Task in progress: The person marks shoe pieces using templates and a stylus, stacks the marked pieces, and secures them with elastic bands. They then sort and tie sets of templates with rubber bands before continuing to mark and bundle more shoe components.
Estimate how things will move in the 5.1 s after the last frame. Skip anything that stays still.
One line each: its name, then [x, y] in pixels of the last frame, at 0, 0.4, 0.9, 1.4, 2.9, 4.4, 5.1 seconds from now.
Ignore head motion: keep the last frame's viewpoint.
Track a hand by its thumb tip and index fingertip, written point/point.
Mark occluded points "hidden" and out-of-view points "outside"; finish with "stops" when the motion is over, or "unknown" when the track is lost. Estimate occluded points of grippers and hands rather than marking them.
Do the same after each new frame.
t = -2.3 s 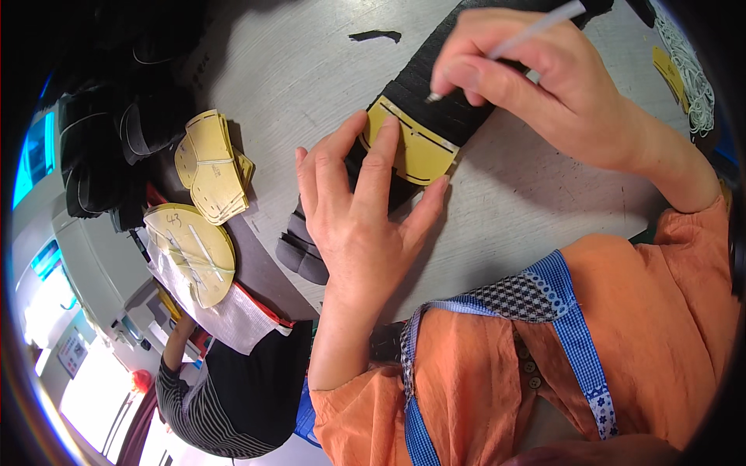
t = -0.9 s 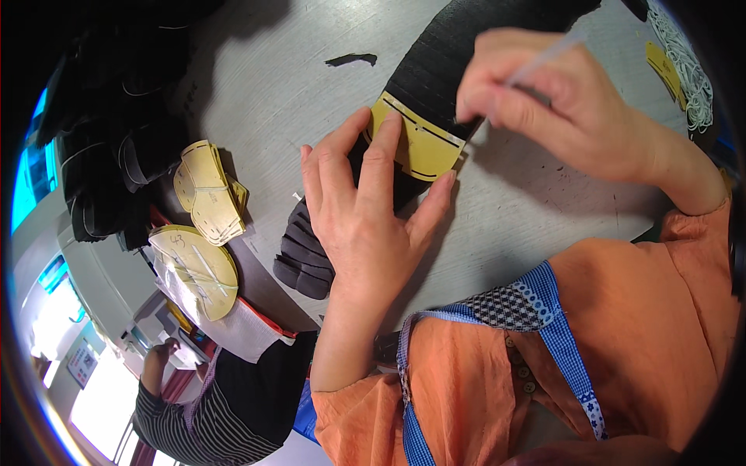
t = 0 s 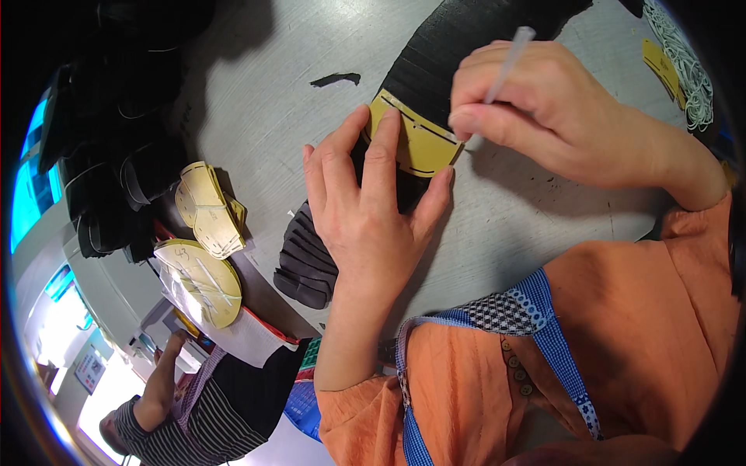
translucent white marking stylus: [498, 84] [475, 65] [476, 52] [474, 41] [497, 7] outside outside
yellow slotted template: [417, 137] [424, 128] [428, 116] [433, 106] [453, 75] [475, 49] [477, 43]
left hand: [433, 169]/[397, 114] [440, 163]/[403, 103] [443, 150]/[408, 93] [448, 140]/[414, 81] [469, 116]/[432, 48] [488, 90]/[459, 22] [488, 81]/[464, 17]
right hand: [462, 114]/[465, 113] [444, 93]/[453, 94] [445, 70]/[457, 73] [450, 56]/[461, 58] [477, 21]/[482, 28] outside/[499, 2] [536, 2]/[530, 17]

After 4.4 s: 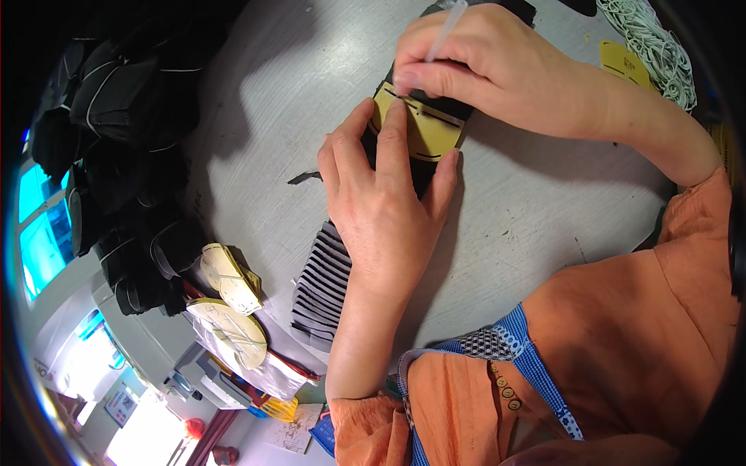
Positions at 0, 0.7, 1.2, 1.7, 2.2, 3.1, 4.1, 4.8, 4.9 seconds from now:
translucent white marking stylus: [437, 47] [480, 50] [485, 46] [490, 33] [494, 24] outside hidden hidden hidden
yellow slotted template: [420, 123] [419, 118] [422, 111] [429, 100] [434, 92] hidden [428, 62] [396, 32] [413, 58]
left hand: [440, 158]/[397, 104] [438, 150]/[401, 97] [442, 145]/[397, 87] [445, 135]/[404, 79] [453, 127]/[411, 72] unknown
right hand: [409, 78]/[427, 74] [457, 70]/[464, 78] [468, 72]/[469, 76] [468, 53]/[468, 63] [474, 49]/[469, 55] [439, 16]/[440, 25] unknown

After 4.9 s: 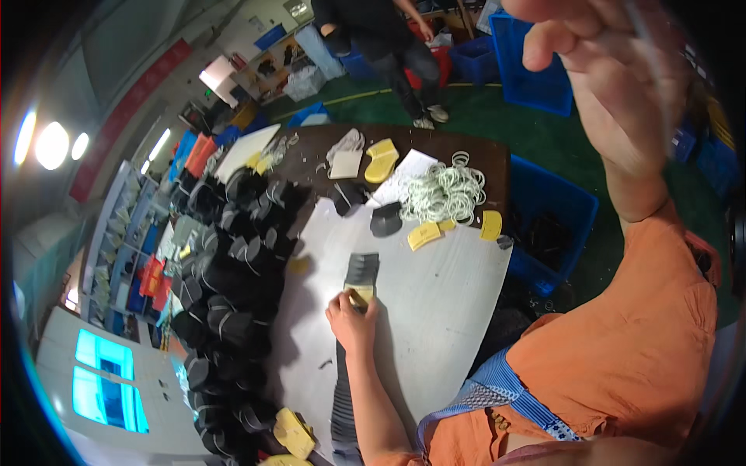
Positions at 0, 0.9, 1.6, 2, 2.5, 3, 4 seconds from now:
translucent white marking stylus: [668, 99] [374, 241] [382, 240] [370, 226] [363, 253] [358, 240] [360, 228]
yellow slotted template: [360, 294] [364, 286] [366, 286] [366, 285] [369, 280] [371, 271] [374, 257]
left hand: [368, 299]/[346, 289] [377, 296]/[352, 285] [379, 297]/[354, 285] [378, 296]/[353, 282] [381, 291]/[356, 278] [383, 284]/[358, 269] [385, 268]/[360, 255]
right hand: [564, 68]/[539, 12] [356, 256]/[360, 260] [372, 254]/[375, 259] [357, 237]/[363, 246] [357, 262]/[359, 261] [354, 249]/[357, 249] [358, 238]/[361, 238]

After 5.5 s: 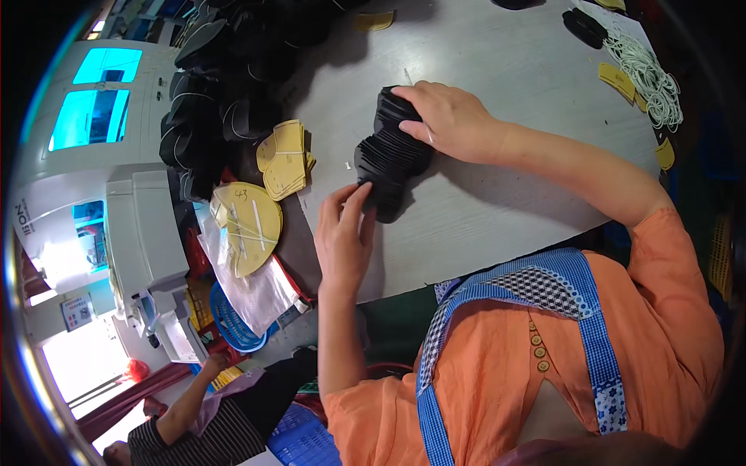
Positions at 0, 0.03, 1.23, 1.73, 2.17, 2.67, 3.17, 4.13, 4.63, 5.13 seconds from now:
translucent white marking stylus: [420, 107] [417, 110] hidden [466, 48] [620, 10] [616, 19] [634, 25] [601, 138] [584, 107] [601, 122]
stack of black shoe pieces: [393, 151] [392, 152] [464, 82] [452, 85] [465, 99] [526, 98] [563, 115] [507, 74] [554, 178] [545, 80]
white rubber band: hidden hidden hidden hidden hidden hidden hidden [544, 111] [577, 164] [574, 89]
left hand: [367, 214]/[365, 179] [367, 213]/[365, 173] [496, 93]/[437, 66] [471, 116]/[445, 60] [489, 121]/[462, 68] [551, 132]/[538, 77] [583, 152]/[585, 84] [533, 108]/[514, 66] [542, 192]/[560, 140] [558, 108]/[541, 51]
right hand: [409, 120]/[404, 87] [406, 122]/[399, 90] [481, 126]/[505, 72] [450, 69]/[450, 42] [606, 27]/[606, 24] [613, 34]/[605, 29] [624, 54]/[627, 54] [578, 164]/[580, 152] [570, 126]/[584, 134] [579, 129]/[586, 113]

